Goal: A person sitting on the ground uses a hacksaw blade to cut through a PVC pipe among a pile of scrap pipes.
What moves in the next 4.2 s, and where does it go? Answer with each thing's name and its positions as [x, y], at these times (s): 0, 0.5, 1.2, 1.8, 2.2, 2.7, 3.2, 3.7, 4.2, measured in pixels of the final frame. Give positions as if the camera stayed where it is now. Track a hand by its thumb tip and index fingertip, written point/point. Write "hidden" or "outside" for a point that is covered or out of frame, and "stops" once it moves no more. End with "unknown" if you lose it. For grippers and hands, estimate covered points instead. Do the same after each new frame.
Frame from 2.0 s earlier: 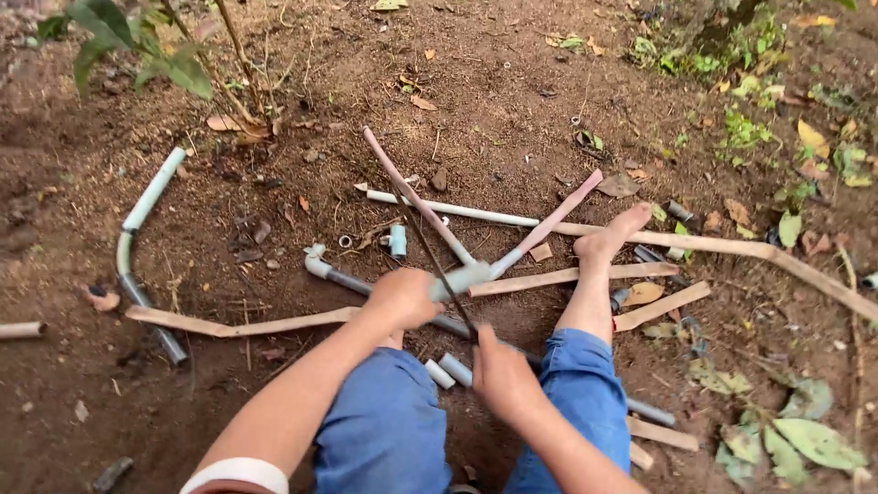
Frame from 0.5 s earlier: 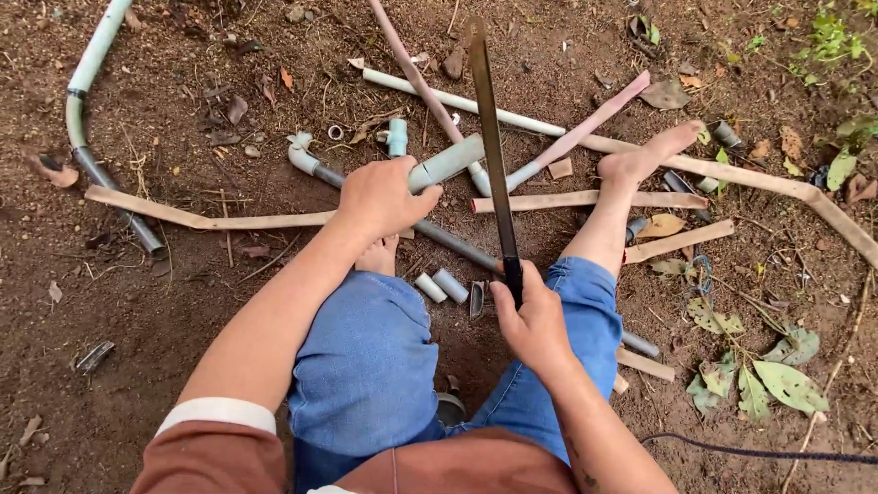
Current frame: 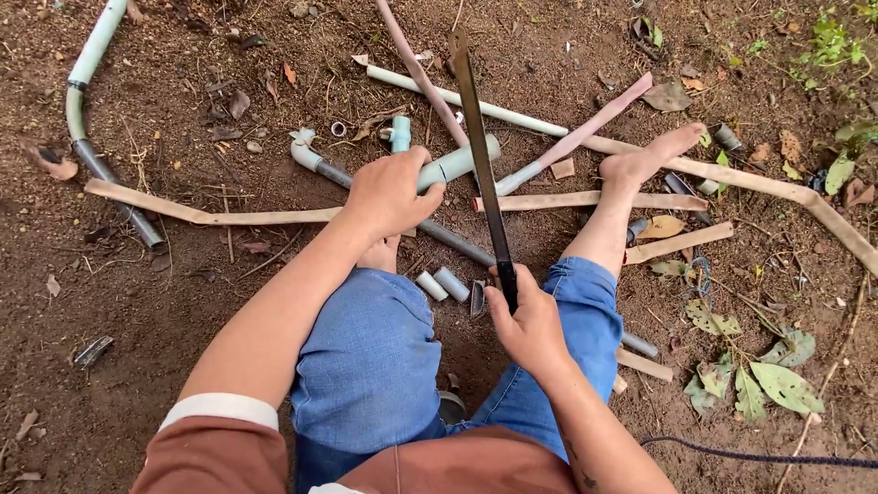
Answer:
hacksaw with black handle: [484, 170] [469, 183] [456, 193] [453, 210] [451, 208] [448, 213] [446, 225] [434, 188] [434, 201]
short pale green PVC pipe: [447, 166] [450, 172] [443, 178] [443, 181] [442, 179] [443, 194] [431, 179] [441, 190] [432, 182]
left hand: [435, 187]/[422, 173] [438, 198]/[426, 177] [435, 204]/[424, 186] [425, 211]/[416, 194] [422, 211]/[412, 194] [422, 221]/[412, 203] [403, 210]/[398, 203] [410, 215]/[407, 202] [403, 209]/[401, 194]
right hand: [491, 289]/[493, 275] [485, 288]/[483, 274] [490, 290]/[484, 277] [491, 301]/[487, 289] [491, 301]/[488, 294] [487, 311]/[485, 305] [489, 325]/[495, 317] [474, 282]/[474, 275] [470, 287]/[469, 279]

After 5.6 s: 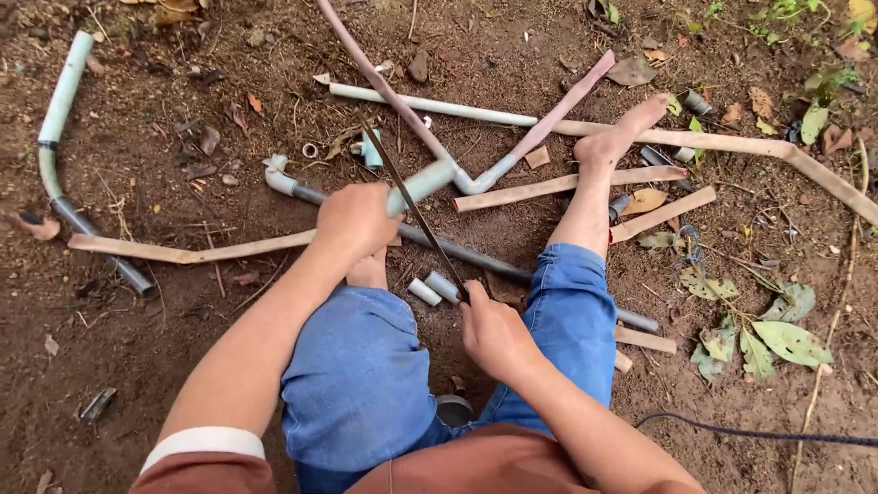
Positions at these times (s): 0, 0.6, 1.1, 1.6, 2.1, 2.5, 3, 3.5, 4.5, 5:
hacksaw with black handle: [418, 218] [428, 229] [419, 218] [430, 221] [449, 191] [434, 191] [426, 224] [424, 214] [414, 200] [415, 220]
short pale green PVC pipe: [410, 191] [415, 189] [405, 176] [417, 188] [418, 192] [426, 200] [429, 204] [423, 199] [421, 203] [410, 194]
left hand: [395, 215]/[383, 205] [402, 215]/[388, 217] [394, 202]/[385, 191] [399, 218]/[389, 201] [401, 222]/[390, 206] [418, 228]/[402, 213] [421, 232]/[401, 226] [412, 228]/[397, 216] [404, 227]/[397, 212] [392, 226]/[386, 209]
right hand: [469, 307]/[466, 297] [475, 329]/[478, 308] [468, 302]/[463, 288] [479, 308]/[468, 302] [488, 287]/[466, 287] [482, 277]/[457, 281] [469, 277]/[447, 287] [470, 279]/[448, 288] [454, 264]/[430, 280] [451, 276]/[431, 296]

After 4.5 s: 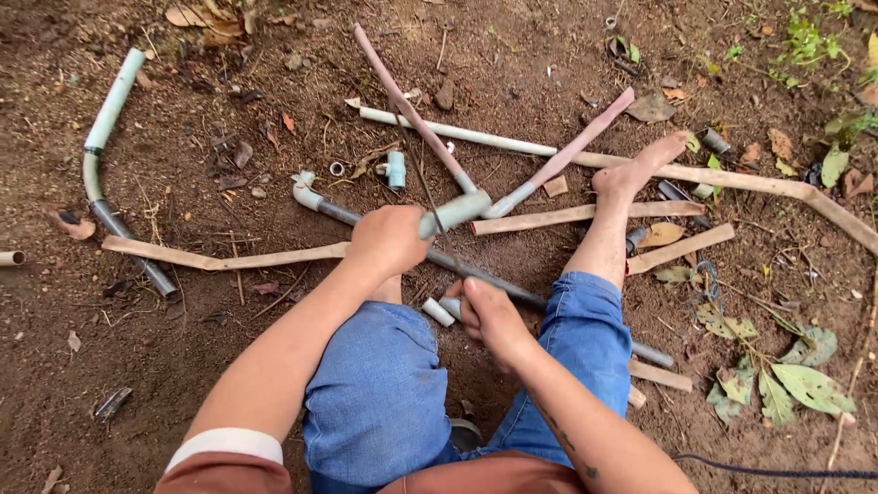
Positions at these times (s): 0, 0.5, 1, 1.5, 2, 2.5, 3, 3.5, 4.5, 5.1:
hacksaw with black handle: [436, 215] [436, 235] [432, 232] [432, 235] [434, 237] [440, 220] [439, 208] [435, 205] [433, 205] [445, 239]
short pale green PVC pipe: [443, 218] [432, 209] [427, 209] [426, 209] [427, 210] [448, 226] [453, 229] [448, 223] stops
right hand: [472, 279]/[448, 294] [469, 291]/[448, 310] [469, 301]/[447, 321] [472, 305]/[449, 326] [474, 307]/[451, 326] [478, 286]/[456, 306] [476, 272]/[449, 292] [472, 268]/[447, 285] [474, 277]/[448, 295] [487, 315]/[463, 332]

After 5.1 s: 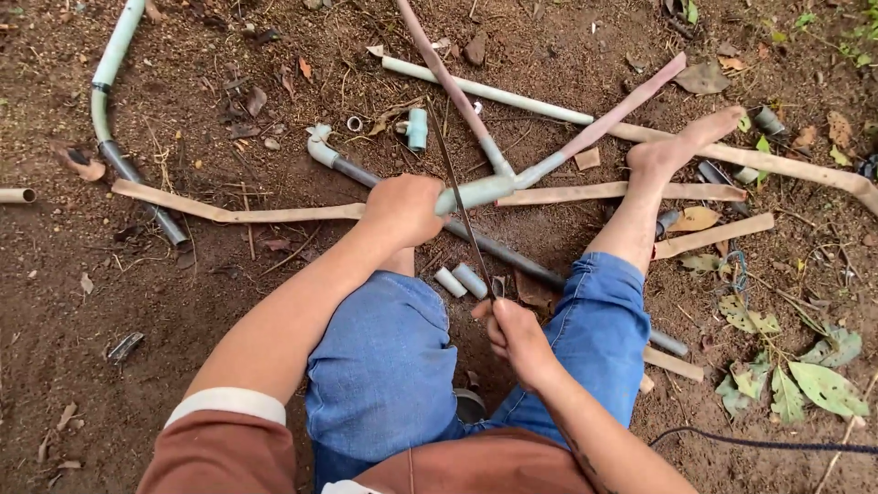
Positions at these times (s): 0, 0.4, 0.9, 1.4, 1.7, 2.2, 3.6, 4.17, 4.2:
hacksaw with black handle: [464, 215] [462, 210] [469, 229] [459, 226] [453, 189] [452, 188] [460, 217] [464, 222] [463, 227]
short pale green PVC pipe: [464, 196] [460, 183] [457, 179] [450, 180] [465, 200] [459, 194] [455, 181] stops
left hand: [439, 219]/[435, 207] [436, 210]/[432, 192] [428, 207]/[425, 188] [429, 205]/[425, 193] [442, 226]/[436, 209] [437, 218]/[433, 202] [436, 210]/[429, 186] [434, 216]/[433, 202] [430, 214]/[428, 200]
right hand: [501, 299]/[474, 314] [503, 296]/[474, 311] [519, 320]/[489, 336] [500, 311]/[470, 333] [494, 277]/[465, 292] [492, 274]/[462, 292] [502, 303]/[470, 318] [502, 299]/[472, 317] [503, 307]/[473, 326]

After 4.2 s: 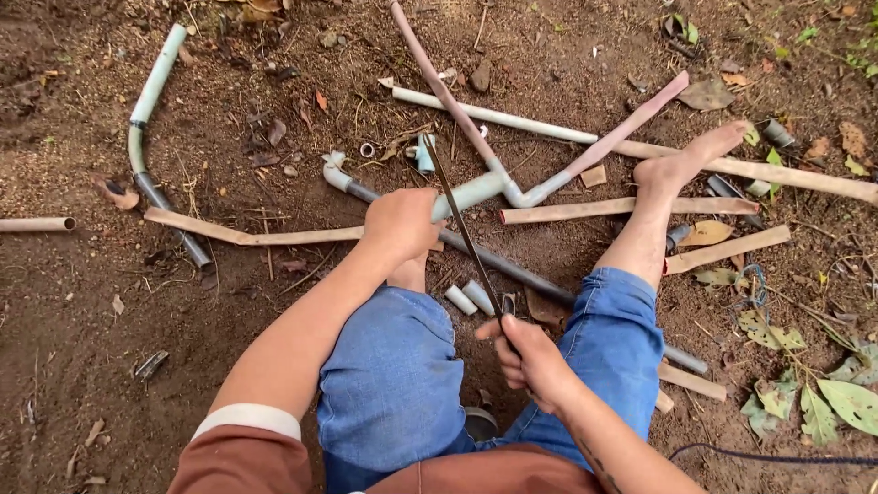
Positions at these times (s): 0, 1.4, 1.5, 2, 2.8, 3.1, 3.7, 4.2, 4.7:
hacksaw with black handle: [466, 237] [469, 220] [466, 188] [457, 182] [454, 189] [462, 233] [455, 217] [456, 200] [456, 221]
short pale green PVC pipe: [457, 199] [467, 205] [480, 212] [470, 206] [469, 214] [457, 199] [452, 202] [464, 213] [451, 192]
left hand: [434, 227]/[431, 213] [441, 227]/[444, 210] [448, 233]/[451, 215] [445, 229]/[444, 211] [437, 234]/[438, 222] [433, 230]/[431, 213] [441, 225]/[422, 221] [433, 231]/[431, 228] [437, 216]/[424, 214]
right hand: [509, 315]/[480, 335] [510, 286]/[481, 306] [505, 265]/[474, 282] [494, 255]/[463, 273] [494, 263]/[461, 283] [507, 316]/[477, 335] [495, 280]/[465, 301] [493, 271]/[464, 290] [489, 295]/[459, 318]

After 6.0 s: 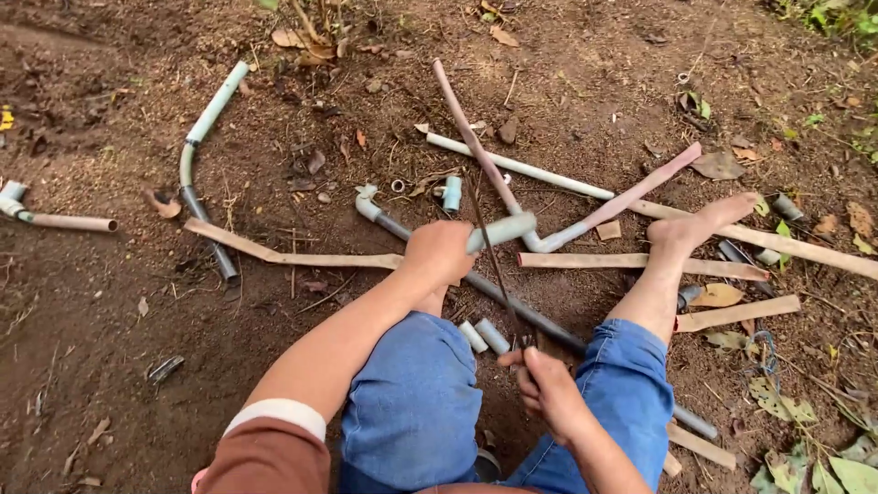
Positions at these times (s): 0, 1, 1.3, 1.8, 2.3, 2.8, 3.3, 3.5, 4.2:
hacksaw with black handle: [497, 269] [535, 253] [507, 242] [508, 243] [513, 253] [510, 252] [493, 244] [503, 271] [518, 293]
short pale green PVC pipe: [490, 235] [495, 245] [500, 246] [502, 246] [504, 246] [503, 246] [495, 237] [501, 243] [510, 245]
left hand: [468, 254]/[463, 251] [480, 268]/[467, 256] [487, 272]/[476, 254] [491, 271]/[481, 257] [493, 272]/[484, 260] [489, 271]/[483, 256] [495, 258]/[480, 254] [510, 243]/[481, 252] [510, 243]/[486, 263]
right hand: [531, 351]/[501, 364] [554, 355]/[537, 337] [539, 330]/[527, 313] [534, 328]/[529, 300] [541, 326]/[528, 301] [536, 333]/[523, 312] [528, 333]/[526, 320] [527, 347]/[524, 319] [739, 211]/[746, 206]

